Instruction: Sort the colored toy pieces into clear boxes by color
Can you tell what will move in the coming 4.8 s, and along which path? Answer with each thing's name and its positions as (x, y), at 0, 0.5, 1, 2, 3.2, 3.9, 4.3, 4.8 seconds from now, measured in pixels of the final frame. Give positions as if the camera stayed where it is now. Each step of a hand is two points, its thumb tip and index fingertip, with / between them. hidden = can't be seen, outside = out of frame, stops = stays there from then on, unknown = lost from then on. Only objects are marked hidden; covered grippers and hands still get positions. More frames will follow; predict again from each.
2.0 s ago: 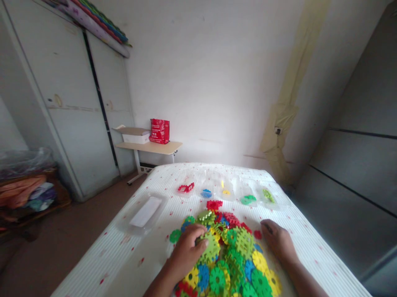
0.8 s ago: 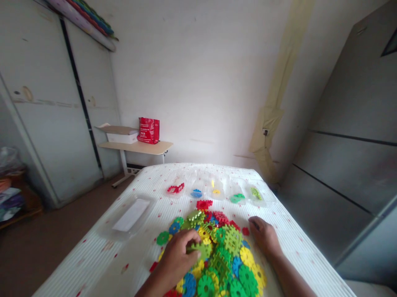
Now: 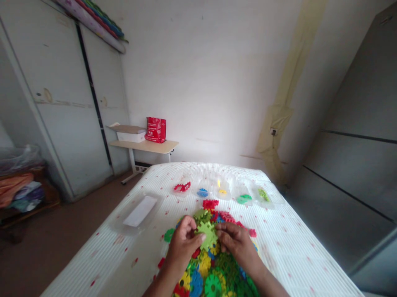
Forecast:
light green toothed toy piece: (207, 235) (210, 237) (219, 243) (266, 199) hidden hidden hidden hidden
left hand: (204, 236)/(194, 233) (206, 235)/(202, 238) (210, 245)/(212, 235) (193, 226)/(195, 223) (177, 221)/(182, 212) (180, 228)/(188, 218) (178, 228)/(185, 212) (179, 229)/(185, 211)
right hand: (217, 232)/(214, 233) (215, 241)/(217, 231) (228, 250)/(227, 243) (273, 191)/(273, 195) (256, 221)/(255, 223) stops

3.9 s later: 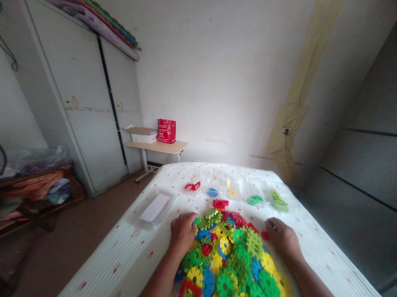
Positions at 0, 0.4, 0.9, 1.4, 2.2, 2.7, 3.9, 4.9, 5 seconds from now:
blue toy gear: (194, 227) (191, 223) (191, 221) (191, 221) (187, 222) (188, 223) (181, 232) (199, 212) (208, 194)
left hand: (192, 226)/(199, 217) (190, 226)/(196, 211) (190, 226)/(196, 209) (190, 225)/(197, 210) (189, 224)/(194, 210) (192, 224)/(195, 212) (175, 234)/(189, 220) (199, 209)/(200, 206) (208, 188)/(206, 186)

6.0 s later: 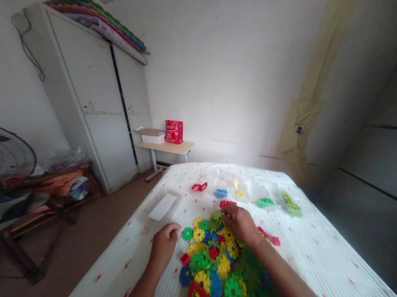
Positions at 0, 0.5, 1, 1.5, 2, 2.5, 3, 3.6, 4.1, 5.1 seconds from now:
green toy gear: (187, 234) (187, 234) (187, 234) (188, 235) (209, 215) (269, 192) (264, 199) stops
yellow toy gear: (279, 269) (279, 269) (279, 269) (279, 269) (279, 269) (279, 269) (279, 269) (279, 269) (280, 270) (286, 235)
right hand: (224, 214)/(222, 217) (207, 225)/(203, 219) (196, 226)/(188, 220) (190, 238)/(186, 230) (210, 212)/(208, 212) (267, 186)/(268, 183) (267, 215)/(264, 215) (287, 272)/(281, 264) (288, 277)/(283, 267) (289, 235)/(293, 240)

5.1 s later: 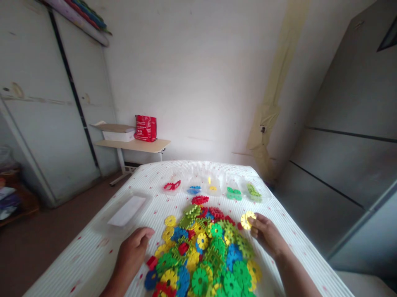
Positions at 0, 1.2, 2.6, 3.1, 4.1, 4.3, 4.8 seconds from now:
yellow toy gear: (247, 220) (215, 188) stops
light green square toy piece: (244, 246) (241, 244) (240, 228) (235, 229) (257, 230) stops
right hand: (249, 219)/(253, 223) (246, 245)/(242, 236) (241, 236)/(237, 225) (233, 237)/(231, 220) (261, 239)/(259, 231) (265, 239)/(262, 229) (260, 233)/(253, 216)

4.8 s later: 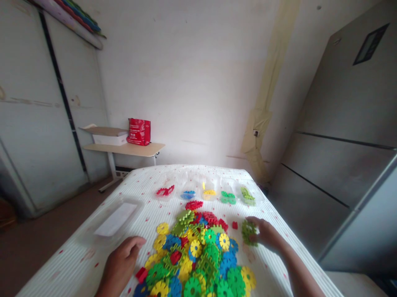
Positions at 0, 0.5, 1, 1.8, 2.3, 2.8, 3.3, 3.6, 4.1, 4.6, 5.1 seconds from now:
light green square toy piece: (250, 233) (250, 235) (250, 237) (247, 193) stops
light green toothed toy piece: hidden hidden hidden hidden (216, 231) (218, 230) (222, 225) (220, 234) (221, 235) (220, 256) (209, 260)
right hand: (254, 237)/(247, 220) (257, 246)/(245, 227) (255, 246)/(245, 230) (242, 183)/(249, 184) (238, 202)/(239, 209) (224, 238)/(217, 229) (229, 226)/(231, 227) (230, 241)/(224, 235) (224, 250)/(215, 230) (222, 276)/(209, 238) (216, 285)/(208, 258)

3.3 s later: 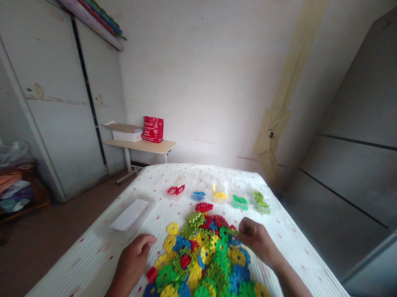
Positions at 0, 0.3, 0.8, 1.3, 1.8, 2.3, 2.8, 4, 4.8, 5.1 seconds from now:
light green toothed toy piece: (234, 233) (232, 242) (233, 244) (232, 268) (220, 270) (265, 251) (263, 249) (276, 215) (262, 201) (262, 201)
right hand: (242, 234)/(244, 237) (242, 251)/(236, 244) (235, 260)/(226, 236) (234, 289)/(220, 246) outside/(218, 267) (267, 256)/(267, 246) (265, 261)/(256, 239) (277, 222)/(278, 207) (265, 200)/(264, 199) (224, 213)/(218, 210)

